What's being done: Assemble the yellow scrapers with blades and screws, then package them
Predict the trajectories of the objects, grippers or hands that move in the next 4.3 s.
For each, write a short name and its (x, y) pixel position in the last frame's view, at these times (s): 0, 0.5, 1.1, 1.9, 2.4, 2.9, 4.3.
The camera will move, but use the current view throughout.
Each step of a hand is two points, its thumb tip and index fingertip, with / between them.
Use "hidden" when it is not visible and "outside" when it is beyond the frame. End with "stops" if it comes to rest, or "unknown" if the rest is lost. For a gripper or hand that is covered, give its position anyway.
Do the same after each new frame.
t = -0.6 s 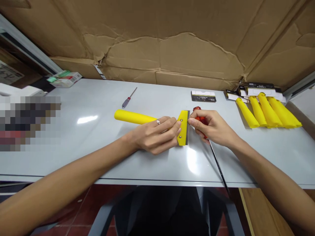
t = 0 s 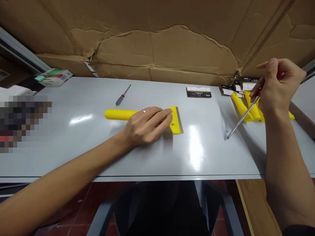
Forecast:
yellow scraper with blade: (149, 117) (157, 126) (158, 129) (159, 130) (157, 128) (159, 129) (151, 119)
large red-handled screwdriver: (253, 105) (240, 102) (214, 104) (214, 104) (215, 103) (223, 100) (193, 145)
small silver screw: (227, 138) (219, 130) (185, 135) (182, 133) (183, 132) (191, 123) hidden
left hand: (165, 117)/(171, 120) (175, 135)/(176, 136) (177, 142)/(176, 141) (177, 142)/(178, 142) (177, 139)/(177, 141) (177, 136)/(180, 140) (174, 118)/(171, 106)
right hand: (278, 54)/(255, 70) (250, 79)/(246, 69) (221, 87)/(223, 78) (223, 85)/(228, 76) (224, 84)/(228, 75) (234, 81)/(240, 72) (170, 127)/(181, 128)

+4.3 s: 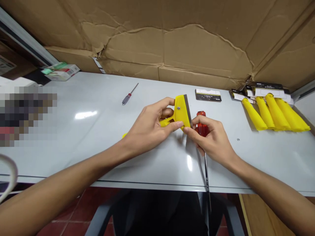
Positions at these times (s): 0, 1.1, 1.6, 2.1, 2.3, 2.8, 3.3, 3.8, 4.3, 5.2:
yellow scraper with blade: (162, 123) (162, 125) (162, 124) (162, 125) (164, 126) (164, 129) (164, 129) (164, 129) (166, 131) (163, 133)
large red-handled screwdriver: (205, 154) hidden hidden (270, 108) (238, 107) (219, 110) (220, 111) (220, 111) (222, 112) (236, 105)
small silver screw: (238, 139) (238, 139) (234, 138) (231, 137) (202, 132) (180, 132) (180, 133) (180, 134) (181, 138) hidden
left hand: (187, 123)/(183, 110) (181, 127)/(175, 117) (181, 127)/(175, 117) (180, 129)/(177, 118) (180, 132)/(179, 121) (179, 139)/(179, 121) (181, 139)/(179, 120) (180, 139)/(179, 120) (183, 139)/(179, 121) (185, 138)/(179, 125)

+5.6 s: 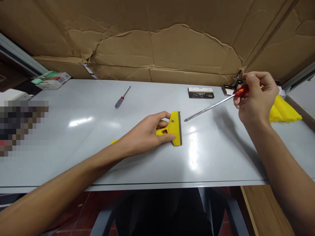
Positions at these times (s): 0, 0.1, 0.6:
large red-handled screwdriver: (227, 98) (227, 98) (224, 105)
left hand: (178, 136)/(174, 124) (179, 135)/(174, 124) (175, 149)/(178, 154)

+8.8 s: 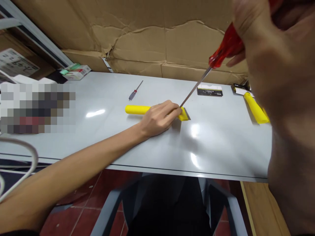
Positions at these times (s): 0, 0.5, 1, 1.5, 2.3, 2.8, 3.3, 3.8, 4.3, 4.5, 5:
yellow scraper with blade: (161, 112) (164, 119) (149, 102) (146, 83) (162, 115) (159, 114) (156, 91) (152, 71) (178, 83) (182, 90) (196, 101)
black and white cardboard sleeve: (210, 90) (210, 90) (210, 90) (208, 89) (217, 82) (198, 93) (181, 104) (195, 89) (200, 87) (194, 94) (185, 100)
left hand: (179, 115)/(184, 116) (185, 125)/(185, 126) (168, 100)/(174, 103) (159, 80)/(156, 81) (180, 101)/(176, 107) (179, 99)/(175, 105) unknown

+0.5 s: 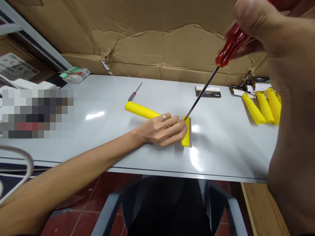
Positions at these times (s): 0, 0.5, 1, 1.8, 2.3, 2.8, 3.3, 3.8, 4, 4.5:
yellow scraper with blade: (162, 121) (146, 105) (143, 87) (160, 118) (156, 117) (153, 94) (149, 75) (175, 86) (179, 92) (193, 103)
black and white cardboard sleeve: (208, 92) (208, 92) (205, 91) (213, 84) (195, 96) (177, 107) (191, 91) (196, 89) (190, 97) (181, 102)
left hand: (182, 127)/(183, 128) (165, 103)/(171, 105) (156, 83)/(153, 84) (177, 103)/(173, 110) (175, 102)/(171, 107) unknown

